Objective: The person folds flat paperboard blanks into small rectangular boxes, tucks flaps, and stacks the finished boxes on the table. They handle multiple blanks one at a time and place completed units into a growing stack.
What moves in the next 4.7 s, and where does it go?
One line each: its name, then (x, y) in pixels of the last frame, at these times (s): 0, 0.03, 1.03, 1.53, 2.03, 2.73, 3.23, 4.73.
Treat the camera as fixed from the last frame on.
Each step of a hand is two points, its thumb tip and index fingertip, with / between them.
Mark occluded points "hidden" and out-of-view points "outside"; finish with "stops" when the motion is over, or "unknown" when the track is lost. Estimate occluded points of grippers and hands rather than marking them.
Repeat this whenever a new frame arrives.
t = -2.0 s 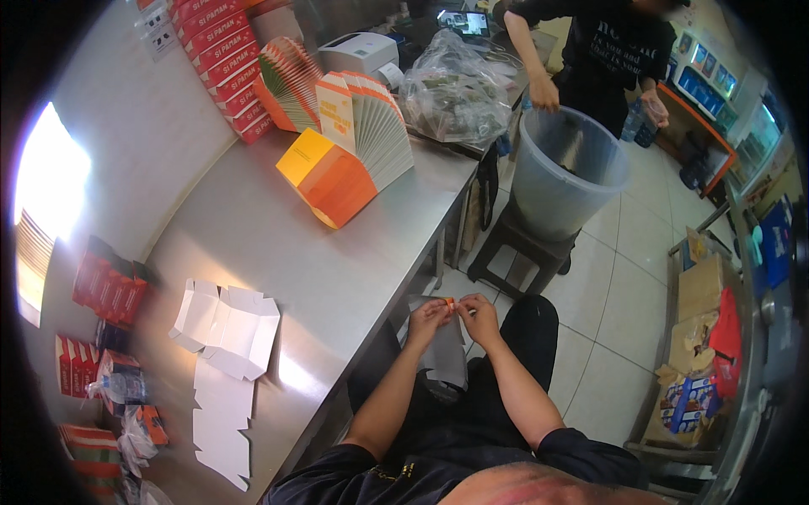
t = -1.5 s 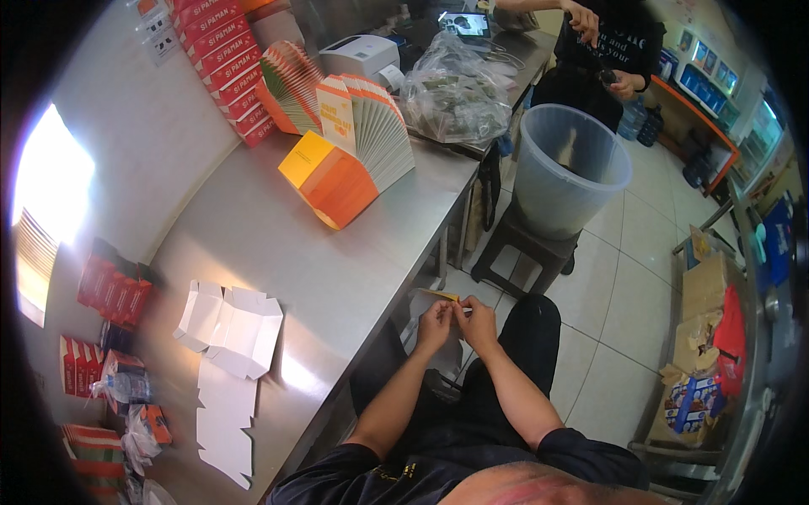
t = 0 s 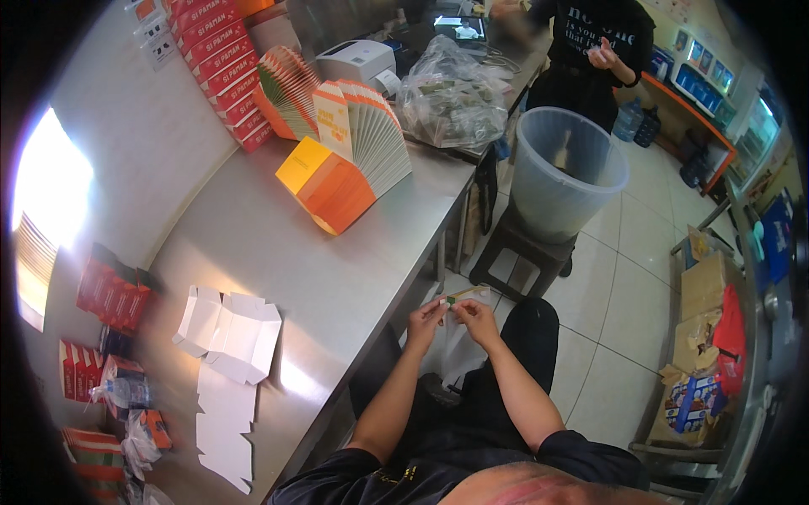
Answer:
orange, yellow and white paperboard box: (454, 335) (453, 334) (453, 326) (457, 316) (470, 264) (443, 328) (440, 323) (460, 291)
left hand: (445, 306)/(443, 296) (445, 306)/(443, 296) (447, 304)/(437, 302) (438, 308)/(430, 297) (463, 317)/(450, 304) (439, 301)/(442, 301) (451, 307)/(454, 305) (430, 300)/(424, 292)
right hand: (453, 307)/(452, 308) (453, 307)/(451, 308) (447, 309)/(447, 304) (446, 308)/(454, 308) (468, 301)/(473, 295) (457, 307)/(463, 302) (459, 302)/(462, 304) (474, 302)/(483, 302)

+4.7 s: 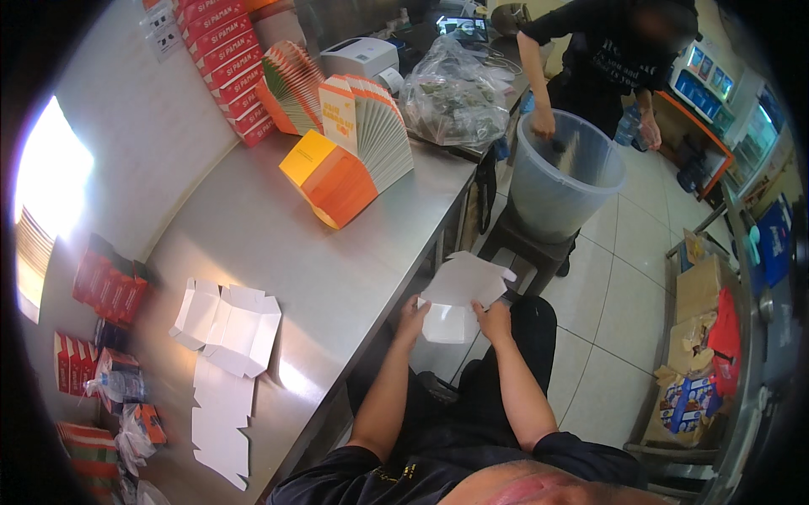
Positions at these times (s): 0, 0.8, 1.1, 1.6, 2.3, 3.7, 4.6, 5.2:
orange, yellow and white paperboard box: (460, 293) (479, 303) (470, 307) (473, 305) (472, 304) (443, 330) stops
left hand: (430, 302)/(424, 293) (447, 312)/(447, 303) (445, 310)/(443, 301) (447, 308)/(446, 302) (449, 311)/(444, 308) (439, 299)/(440, 298) (445, 302)/(446, 300) (445, 303)/(446, 297)
right hand: (474, 304)/(482, 304) (458, 304)/(459, 305) (450, 312)/(453, 310) (454, 307)/(452, 306) (447, 316)/(450, 316) (460, 295)/(460, 298) (454, 302)/(455, 300) (454, 302)/(454, 302)

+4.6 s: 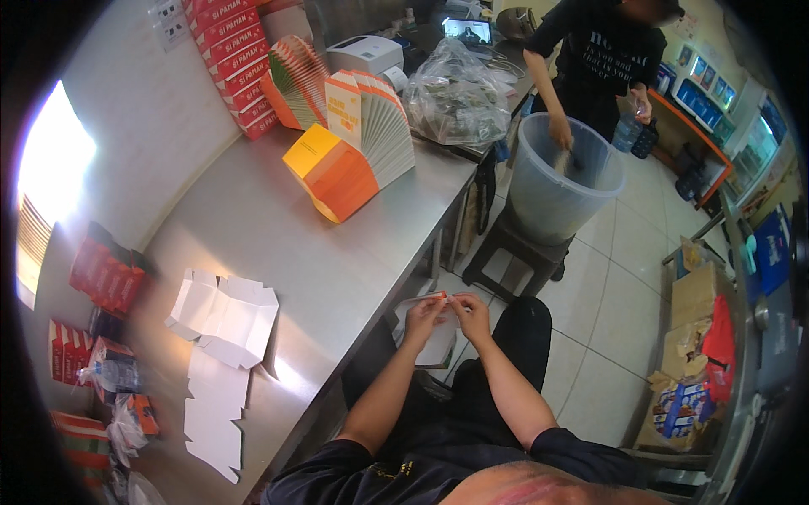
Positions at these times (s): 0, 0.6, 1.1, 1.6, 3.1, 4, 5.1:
orange, yellow and white paperboard box: (435, 331) (435, 329) (430, 328) (438, 324) (459, 331) (457, 329) (455, 336)
left hand: (441, 300)/(442, 298) (441, 301)/(442, 295) (444, 306)/(444, 303) (432, 297)/(426, 295) (440, 299)/(440, 292) (445, 301)/(433, 294) (444, 304)/(434, 301)

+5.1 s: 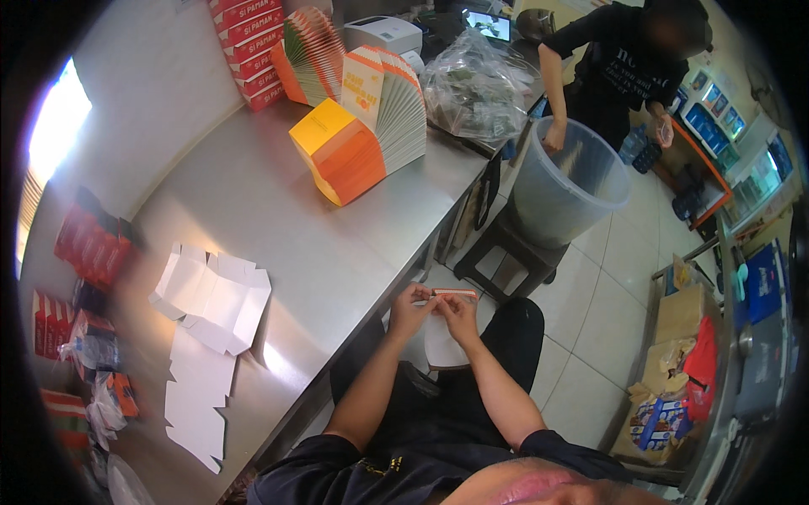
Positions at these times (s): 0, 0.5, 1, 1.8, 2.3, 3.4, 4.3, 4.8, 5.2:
orange, yellow and white paperboard box: (446, 332) (446, 334) (449, 313) (446, 341) (448, 336) (434, 322) (440, 307) stops
left hand: (438, 299)/(427, 294) (445, 300)/(437, 290) (421, 287)/(413, 277) (436, 302)/(434, 297) (435, 292)/(441, 307) (420, 287)/(427, 290) (430, 299)/(434, 310) (424, 289)/(427, 297) (423, 291)/(418, 288)
right hand: (438, 300)/(435, 298) (441, 302)/(438, 299) (467, 282)/(468, 277) (449, 297)/(440, 306) (459, 290)/(447, 293) (443, 300)/(437, 312) (452, 293)/(446, 303) (451, 291)/(441, 299) (450, 295)/(450, 296)

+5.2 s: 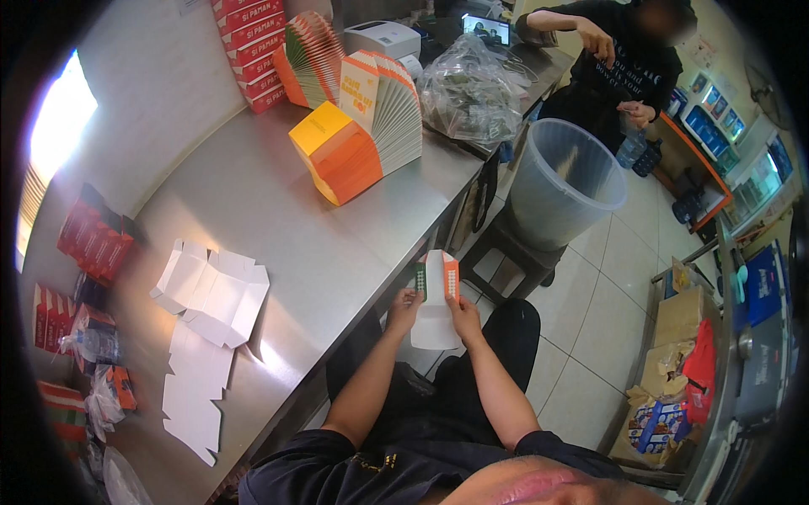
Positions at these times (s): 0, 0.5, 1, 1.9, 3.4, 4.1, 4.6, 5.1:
right hand: (448, 296)/(448, 298) (425, 320)/(431, 300) (432, 310)/(444, 289) (441, 304)/(447, 308) stops

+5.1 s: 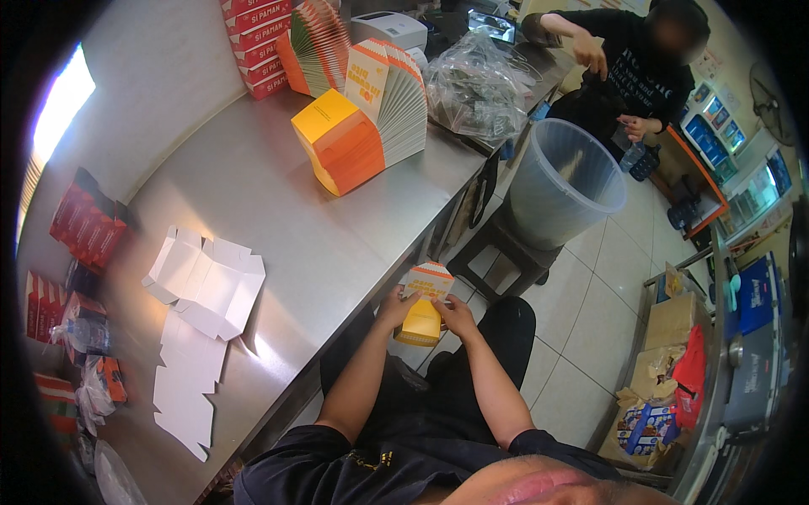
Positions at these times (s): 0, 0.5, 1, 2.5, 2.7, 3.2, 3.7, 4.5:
orange, yellow and white paperboard box: (423, 304) (423, 305) (423, 305) (427, 315) (419, 324) (323, 103) (335, 118) (332, 117)
left hand: (421, 293)/(408, 292) (421, 294)/(408, 292) (421, 294)/(406, 290) (450, 328)/(408, 281) (437, 345)/(404, 273) (346, 106)/(310, 51) (373, 107)/(356, 90) (298, 150)/(292, 126)
right hand: (432, 299)/(438, 298) (432, 300)/(438, 298) (432, 301)/(439, 298) (439, 311)/(443, 311) (486, 297)/(457, 301) (427, 297)/(417, 301) (409, 308)/(402, 309) (419, 319)/(418, 317)

